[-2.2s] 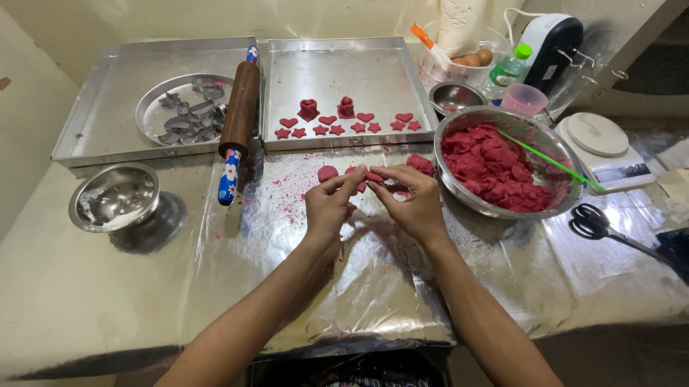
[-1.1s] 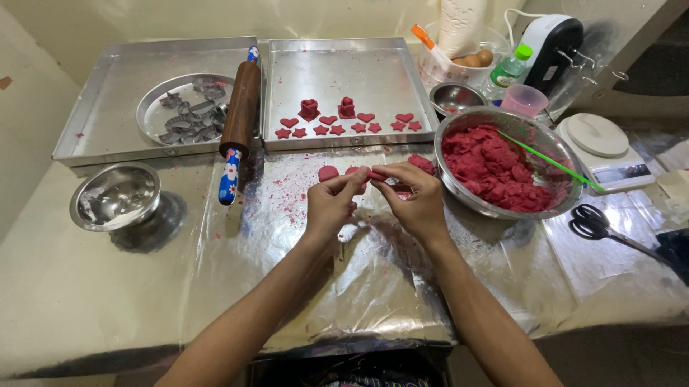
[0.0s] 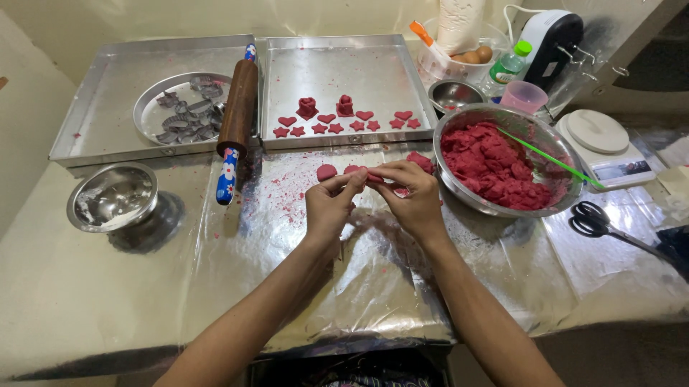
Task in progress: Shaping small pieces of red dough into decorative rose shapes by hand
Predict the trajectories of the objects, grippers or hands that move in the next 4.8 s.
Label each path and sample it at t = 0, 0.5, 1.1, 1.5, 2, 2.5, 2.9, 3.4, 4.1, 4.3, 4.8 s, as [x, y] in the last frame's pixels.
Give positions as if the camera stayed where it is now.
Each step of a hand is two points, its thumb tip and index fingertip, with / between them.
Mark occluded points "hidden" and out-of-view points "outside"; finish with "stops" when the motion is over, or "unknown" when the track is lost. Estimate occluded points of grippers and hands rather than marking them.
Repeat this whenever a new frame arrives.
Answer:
red dough rose petal: [372, 177] [372, 180] [371, 177] [376, 175] [375, 171] [344, 198] [343, 204] stops
left hand: [367, 170]/[363, 172] [366, 168]/[363, 174] [365, 166]/[364, 173] [368, 168]/[363, 169] [337, 153]/[361, 167] [331, 202]/[330, 187] [341, 212]/[343, 199] [340, 209]/[337, 199] [339, 206]/[340, 197] [338, 208]/[338, 200] [331, 218]/[339, 214]
right hand: [368, 180]/[367, 168] [368, 184]/[367, 170] [365, 181]/[370, 170] [368, 180]/[371, 167] [370, 176]/[374, 166] [347, 205]/[341, 191] [352, 207]/[349, 200] [350, 208]/[347, 200] [350, 208]/[350, 200] [350, 208]/[350, 201] [374, 210]/[350, 207]

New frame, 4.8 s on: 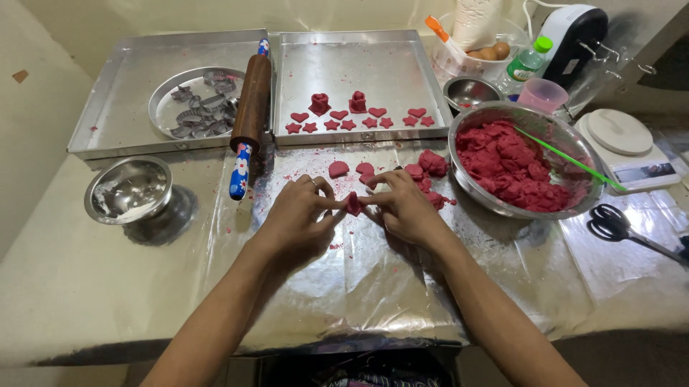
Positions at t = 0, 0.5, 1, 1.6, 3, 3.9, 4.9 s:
right hand: [385, 208]/[362, 205] [381, 211]/[362, 210] [382, 209]/[361, 209] [381, 216]/[361, 214] [352, 206]/[352, 197] [348, 207]/[356, 197] [374, 216]/[363, 211]

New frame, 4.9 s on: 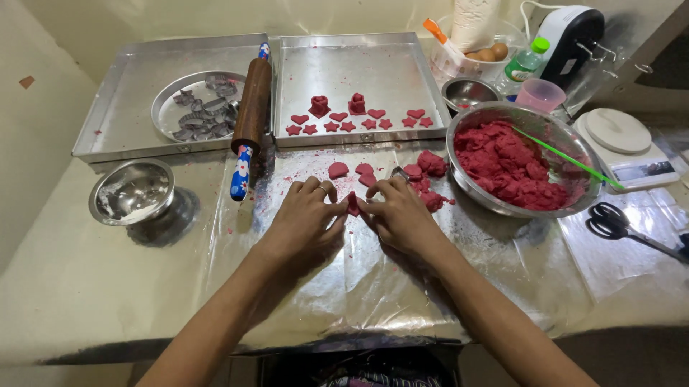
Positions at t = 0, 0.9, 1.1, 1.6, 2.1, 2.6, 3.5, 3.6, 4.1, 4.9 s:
left hand: [344, 217]/[344, 214] [340, 217]/[345, 208] [341, 221]/[344, 209] [341, 224]/[342, 213] [342, 226]/[340, 216] [353, 227]/[345, 216] [351, 232]/[350, 219] [350, 238]/[356, 220] [350, 230]/[360, 214] [341, 210]/[343, 189]

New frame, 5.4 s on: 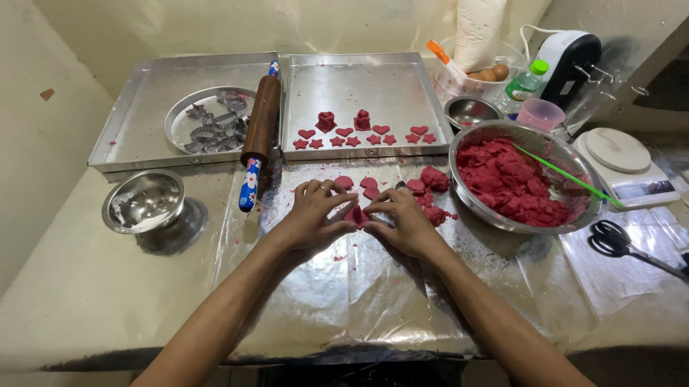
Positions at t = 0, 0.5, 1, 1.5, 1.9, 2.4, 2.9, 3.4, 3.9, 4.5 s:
red dough rose petal: [357, 215] [356, 216] [353, 221] [360, 197] [365, 200] [368, 201] [369, 197] [367, 196] [362, 207] [360, 210]
left hand: [358, 228]/[359, 200] [360, 231]/[355, 206] [349, 231]/[355, 212] [355, 191]/[356, 182] [367, 190]/[367, 201] [365, 193]/[364, 205] [363, 195]/[363, 205] [361, 185]/[363, 198] [358, 206]/[354, 207] [335, 194]/[338, 183]
right hand: [368, 227]/[365, 214] [371, 220]/[368, 214] [363, 222]/[360, 212] [365, 196]/[361, 183] [372, 194]/[376, 170] [374, 190]/[374, 174] [377, 191]/[377, 170] [378, 191]/[377, 168] [370, 199]/[368, 178] [374, 213]/[370, 204]

